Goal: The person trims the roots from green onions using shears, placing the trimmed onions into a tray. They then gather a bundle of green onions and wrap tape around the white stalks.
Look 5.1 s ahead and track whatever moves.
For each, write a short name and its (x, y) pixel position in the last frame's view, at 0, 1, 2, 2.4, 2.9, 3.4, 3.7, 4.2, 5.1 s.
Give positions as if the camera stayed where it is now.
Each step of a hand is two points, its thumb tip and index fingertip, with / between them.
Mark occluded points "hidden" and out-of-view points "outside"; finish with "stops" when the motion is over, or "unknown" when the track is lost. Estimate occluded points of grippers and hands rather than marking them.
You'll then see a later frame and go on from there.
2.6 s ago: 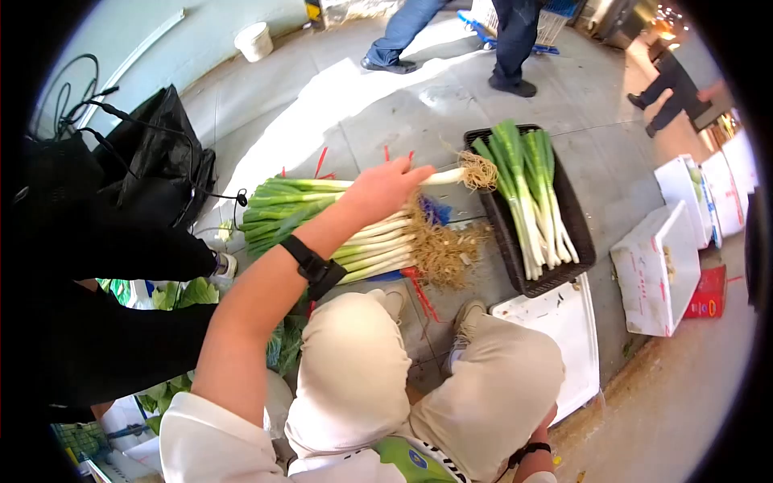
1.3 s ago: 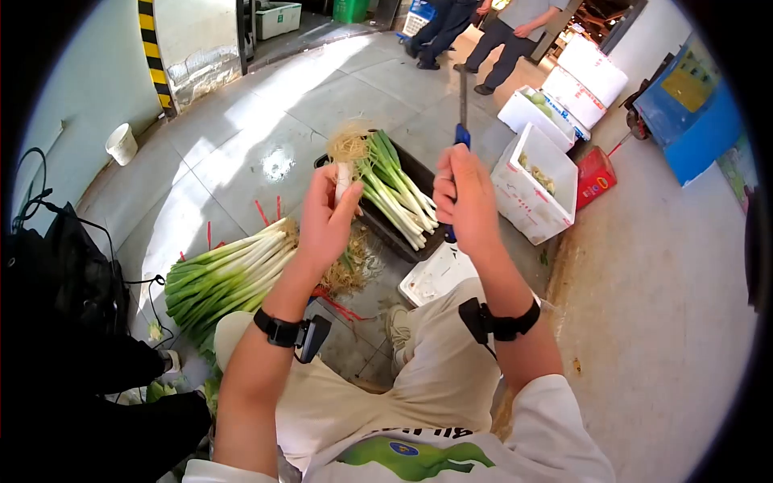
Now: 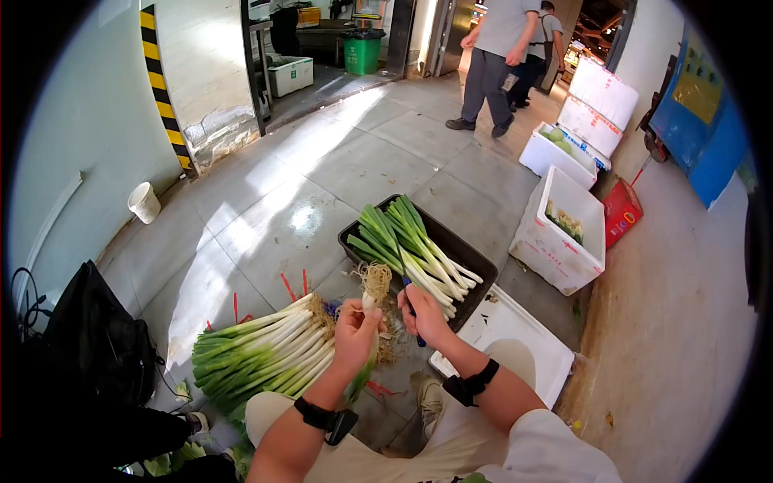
green onion with long white stalk: (370, 328) (370, 316) (371, 315) (362, 304) (361, 327) (326, 344) (337, 345) (329, 347) (325, 348)
blue-handled knife: (409, 302) (408, 277) (412, 306) (422, 294) (418, 293) (402, 312) (392, 320) (385, 323) (398, 309)
left hand: (375, 306)/(369, 306) (379, 314)/(376, 309) (388, 317)/(377, 316) (359, 286)/(368, 283) (380, 294)/(382, 296) (371, 301)/(367, 307) (365, 313)/(364, 318) (366, 312)/(366, 315) (362, 310)/(361, 311)
right hand: (410, 282)/(401, 304) (412, 269)/(401, 290) (412, 312)/(412, 311) (428, 294)/(410, 293) (419, 296)/(408, 309) (402, 315)/(404, 332) (394, 320)/(401, 337) (388, 324)/(391, 340) (398, 310)/(402, 329)

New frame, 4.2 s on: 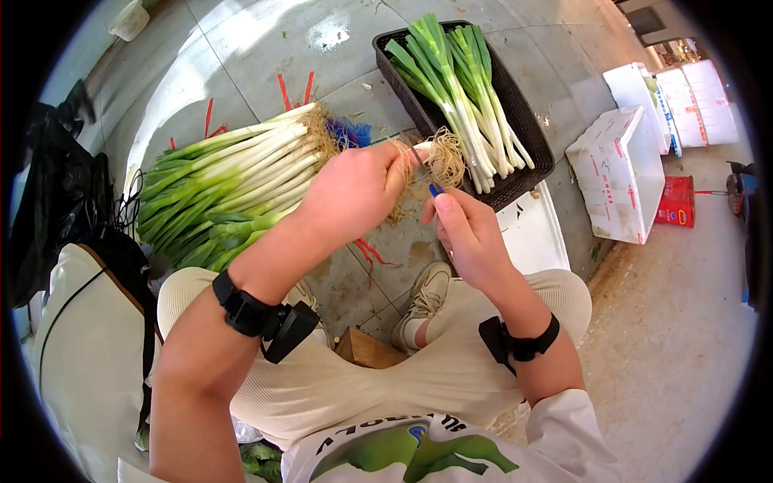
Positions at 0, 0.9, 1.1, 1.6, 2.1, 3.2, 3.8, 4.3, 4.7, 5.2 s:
green onion with long white stalk: (316, 203) (309, 201) (307, 199) (308, 201) (299, 201) (297, 200) stops
blue-handled knife: (434, 188) (463, 171) (441, 180) (428, 175) (463, 157) (449, 161) stops
left hand: (405, 156)/(400, 159) (398, 148)/(392, 149) (393, 146)/(389, 144) (391, 158)/(385, 148) (390, 148)/(377, 139) (408, 148)/(387, 141) (407, 152)/(399, 128) (408, 151)/(399, 130) stops
right hand: (440, 194)/(432, 220) (464, 172)/(455, 206) (444, 185)/(443, 215) (424, 181)/(426, 203) (464, 155)/(456, 193) (446, 161)/(447, 208) (454, 159)/(451, 206) unknown

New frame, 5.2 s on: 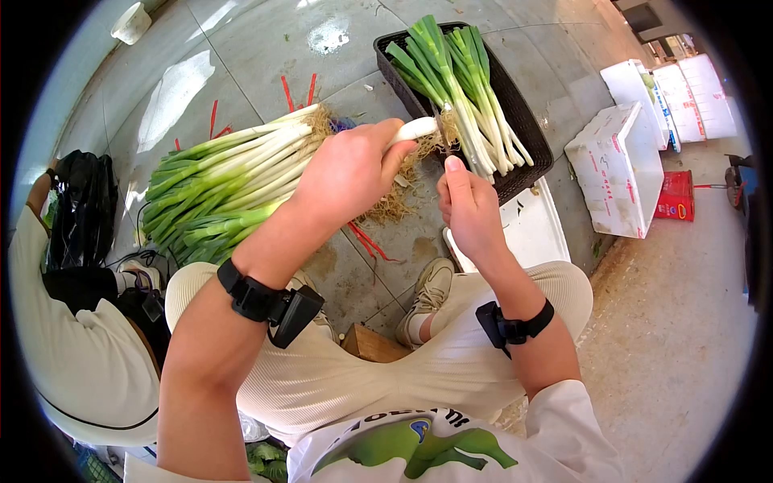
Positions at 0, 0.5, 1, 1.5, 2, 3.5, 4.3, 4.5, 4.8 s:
green onion with long white stalk: (302, 191) (298, 193) (297, 193) (297, 192) (296, 189) (332, 176) (353, 156) (363, 162) (368, 165)
blue-handled knife: (449, 156) (451, 156) (449, 155) (446, 155) (447, 170) (435, 212) (483, 160) (484, 161) (472, 162)
left hand: (411, 144)/(398, 128) (409, 143)/(397, 127) (406, 143)/(395, 128) (406, 143)/(395, 128) (413, 141)/(399, 128) (444, 158)/(441, 133) (409, 142)/(404, 134) (420, 155)/(416, 140) (424, 158)/(420, 142)

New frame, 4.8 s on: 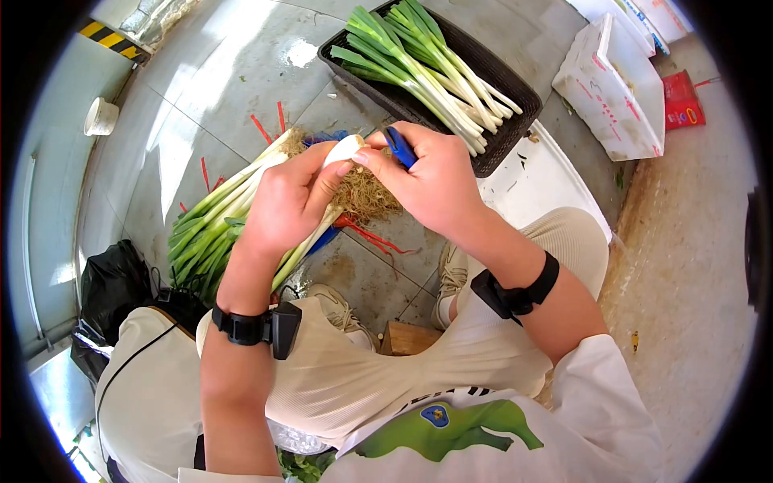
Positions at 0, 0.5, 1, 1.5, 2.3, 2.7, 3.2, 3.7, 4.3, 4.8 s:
green onion with long white stalk: (300, 187) (312, 188) (340, 191) (289, 215) (294, 164) (270, 157) (266, 176) (267, 173) (279, 185) (279, 203)
blue-handled knife: (397, 144) (420, 122) (415, 123) (397, 141) (457, 109) (442, 121) (425, 125) (419, 125) (406, 129) (401, 133)
left hand: (346, 161)/(344, 144) (329, 172)/(319, 172) (324, 176)/(311, 184) (351, 187)/(358, 161) (289, 166)/(281, 152) (265, 165)/(259, 155) (258, 185)/(252, 174) (260, 177)/(255, 168) (266, 187)/(265, 177) (273, 211)/(264, 204)
right hand: (363, 152)/(375, 147) (393, 137)/(417, 133) (393, 134)/(406, 129) (359, 169)/(365, 162) (407, 105)/(418, 95) (400, 125)/(404, 135) (398, 133)/(387, 140) (391, 136)/(384, 142) (379, 141)/(371, 145) (376, 145)/(372, 150)

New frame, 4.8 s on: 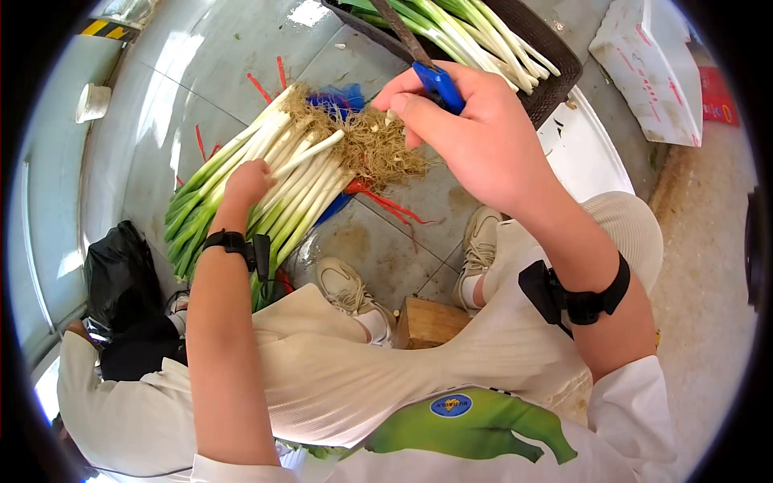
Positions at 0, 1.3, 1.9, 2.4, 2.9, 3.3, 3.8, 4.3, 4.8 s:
blue-handled knife: (436, 83) (426, 89) (480, 66) (497, 151) (434, 192) (440, 157) (447, 122) (418, 129) (443, 131)
green onion with thick stalk and spreading roots: (236, 147) (243, 129) (271, 49) (333, 98) (305, 125) (273, 130) (282, 87) (335, 138) (328, 178)
left hand: (274, 179)/(264, 172) (247, 132)/(241, 129) (286, 41)/(280, 21) (353, 85)/(345, 67) (347, 103)/(299, 87) (278, 79)/(262, 76) (286, 49)/(322, 73) (348, 85)/(355, 136) (387, 115)/(380, 146)
right hand: (398, 101)/(392, 108) (403, 96)/(403, 109) (444, 69)/(440, 91) (473, 175)/(482, 171) (424, 216)/(441, 195) (417, 177)/(429, 157) (420, 137)/(436, 124) (425, 137)/(448, 172) (446, 136)/(462, 179)

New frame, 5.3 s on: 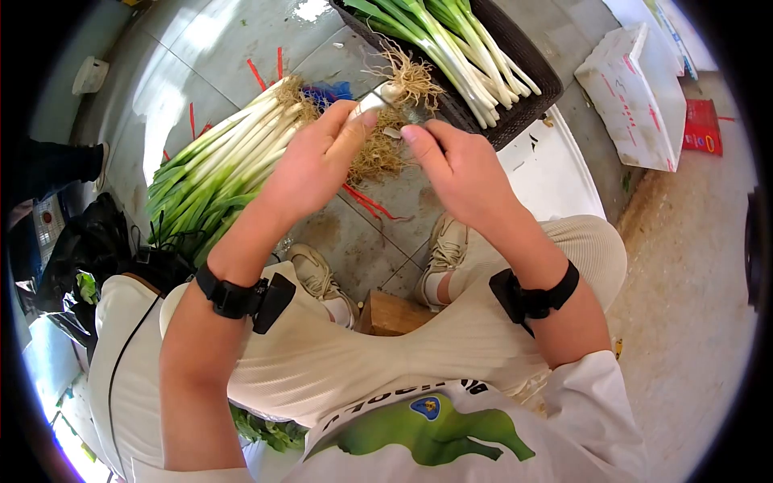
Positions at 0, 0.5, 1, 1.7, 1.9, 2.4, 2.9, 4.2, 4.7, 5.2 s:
blue-handled knife: (406, 122) (419, 118) (428, 110) (422, 117) (420, 114) (423, 106) (419, 112) (436, 84) (424, 82) (414, 80)
green onion with thick stalk and spreading roots: (302, 163) (296, 170) (294, 170) (294, 173) (290, 172) (296, 171) (290, 180) (244, 141) (262, 153) (261, 148)
left hand: (370, 113)/(364, 123) (380, 126)/(363, 126) (374, 121)/(358, 123) (364, 111)/(359, 121) (366, 110)/(358, 126) (374, 104)/(365, 119) (384, 121)/(363, 126) (386, 76)/(372, 50) (385, 85)/(371, 64) (375, 82)/(362, 62)
right hand: (408, 128)/(426, 154) (417, 123)/(429, 150) (430, 116)/(444, 153) (419, 121)/(432, 152) (419, 117)/(431, 147) (419, 108)/(430, 159) (416, 109)/(434, 163) (441, 85)/(446, 151) (425, 82)/(433, 141) (412, 73)/(418, 128)

